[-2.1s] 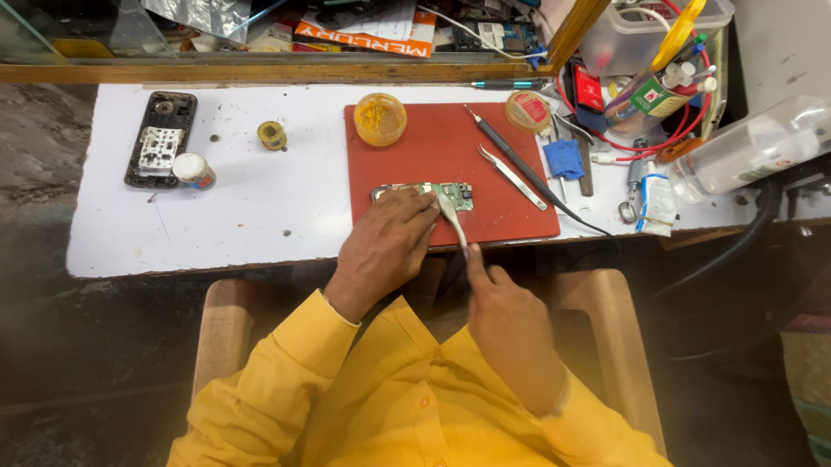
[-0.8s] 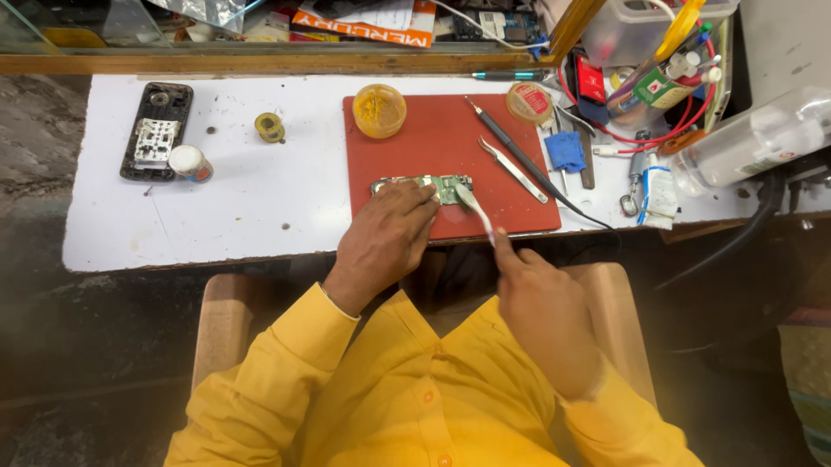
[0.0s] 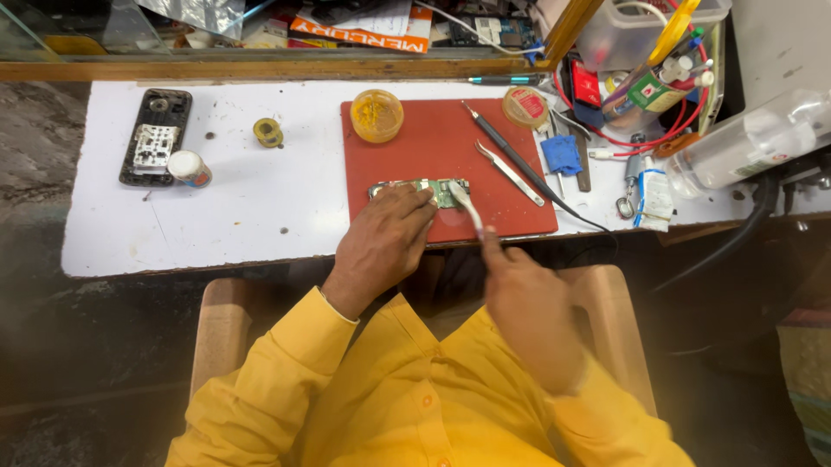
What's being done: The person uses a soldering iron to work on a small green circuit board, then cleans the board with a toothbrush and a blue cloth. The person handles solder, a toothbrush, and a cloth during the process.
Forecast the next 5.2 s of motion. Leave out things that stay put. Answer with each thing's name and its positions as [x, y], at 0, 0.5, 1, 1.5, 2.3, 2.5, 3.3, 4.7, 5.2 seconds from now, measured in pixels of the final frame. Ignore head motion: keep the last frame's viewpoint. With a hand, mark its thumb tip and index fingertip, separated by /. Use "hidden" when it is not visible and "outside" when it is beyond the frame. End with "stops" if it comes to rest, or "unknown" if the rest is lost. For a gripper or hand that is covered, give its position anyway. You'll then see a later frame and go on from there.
white and purple toothbrush: [479, 230] [464, 241] [480, 252] [485, 236] [475, 245] [460, 215] [503, 269] [498, 295] [506, 288]
left hand: [428, 222]/[432, 207] [428, 224]/[433, 206] [428, 225]/[432, 207] [428, 225]/[432, 209] [428, 222]/[432, 205] [428, 224]/[433, 206] [430, 220]/[434, 202] [429, 212]/[420, 176] [428, 213]/[431, 180]
right hand: [496, 278]/[488, 234] [482, 283]/[477, 240] [500, 291]/[490, 250] [500, 277]/[490, 239] [489, 296]/[486, 257] [477, 260]/[476, 218] [517, 308]/[514, 270] [492, 307]/[500, 287] [504, 304]/[507, 282]

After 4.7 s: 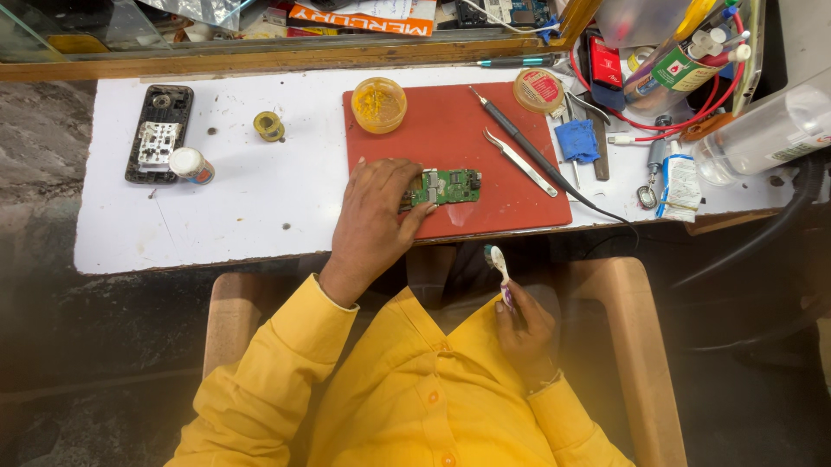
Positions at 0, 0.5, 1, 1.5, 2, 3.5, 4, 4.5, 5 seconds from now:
white and purple toothbrush: [506, 291] [514, 284] [566, 146] [596, 119] [599, 136] stops
small blue cloth: [576, 141] [576, 141] [576, 141] [572, 137] [557, 188] [461, 205] stops
left hand: [429, 206]/[418, 169] [428, 208]/[429, 173] [428, 208]/[430, 179] [427, 208]/[431, 182] stops
right hand: [501, 303]/[509, 282] [513, 300]/[516, 277] [577, 174]/[579, 154] [564, 153]/[571, 138] [588, 186]/[575, 166] [460, 200]/[456, 190] stops

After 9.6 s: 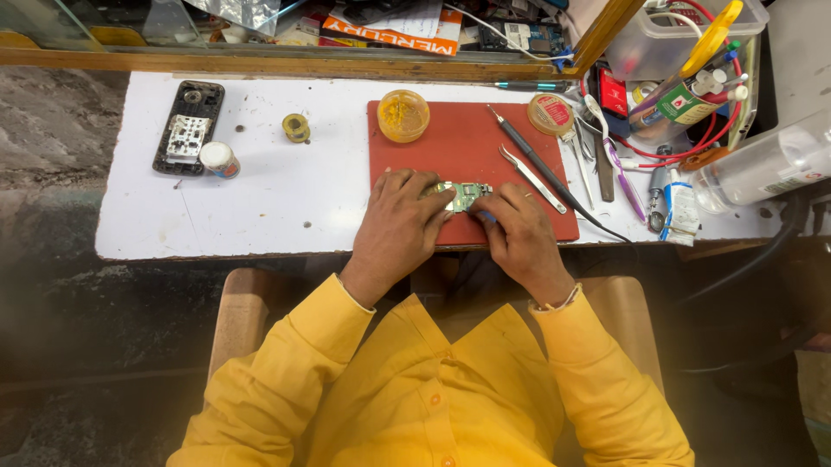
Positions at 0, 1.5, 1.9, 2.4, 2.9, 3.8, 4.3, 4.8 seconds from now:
small blue cloth: [487, 215] [480, 210] [481, 211] [486, 209] [487, 209] [526, 195] [540, 194] [494, 233]
left hand: [446, 214]/[452, 194] [447, 213]/[451, 193] [447, 214]/[453, 193] [447, 214]/[453, 194] [448, 214]/[452, 194] [448, 216]/[452, 195] [449, 214]/[453, 194] [482, 238]/[489, 207]
right hand: [485, 213]/[479, 206] [490, 211]/[478, 202] [493, 211]/[482, 202] [483, 207]/[481, 199] [483, 207]/[480, 198] [536, 185]/[529, 174] [554, 189]/[545, 168] [502, 226]/[499, 209]

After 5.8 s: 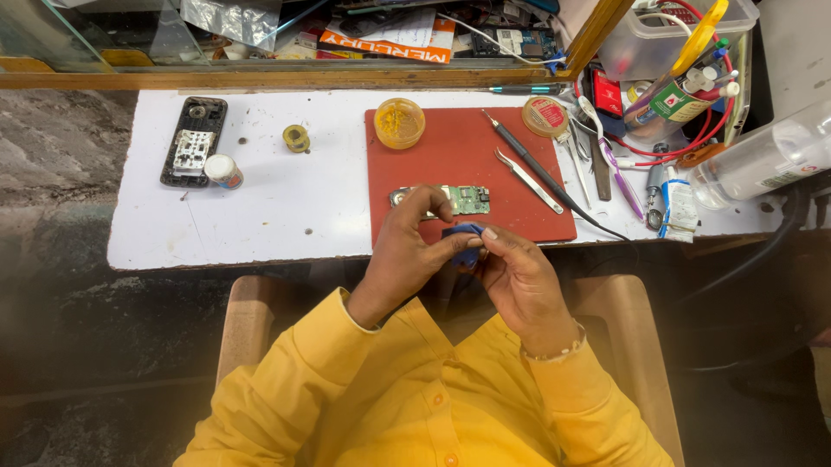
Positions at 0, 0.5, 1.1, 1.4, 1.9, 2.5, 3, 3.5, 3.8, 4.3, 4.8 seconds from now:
small blue cloth: [465, 241] [478, 237] [470, 245] [468, 253] [461, 247] [475, 246] [515, 240] [473, 211] [486, 206] [474, 212] [477, 210]
left hand: [476, 236]/[448, 215] [486, 255]/[468, 225] [457, 215]/[466, 232] [467, 228]/[471, 242] [459, 220]/[446, 204] [479, 239]/[472, 233] [468, 236]/[466, 226] [446, 221]/[451, 206] stops
right hand: [495, 231]/[474, 228] [498, 242]/[485, 224] [514, 236]/[496, 237] [494, 247]/[483, 233] [485, 255]/[475, 242] [502, 247]/[489, 225] [526, 224]/[524, 218] [472, 210]/[472, 198] [484, 208]/[481, 195] [481, 215]/[470, 202] [477, 209]/[474, 198]

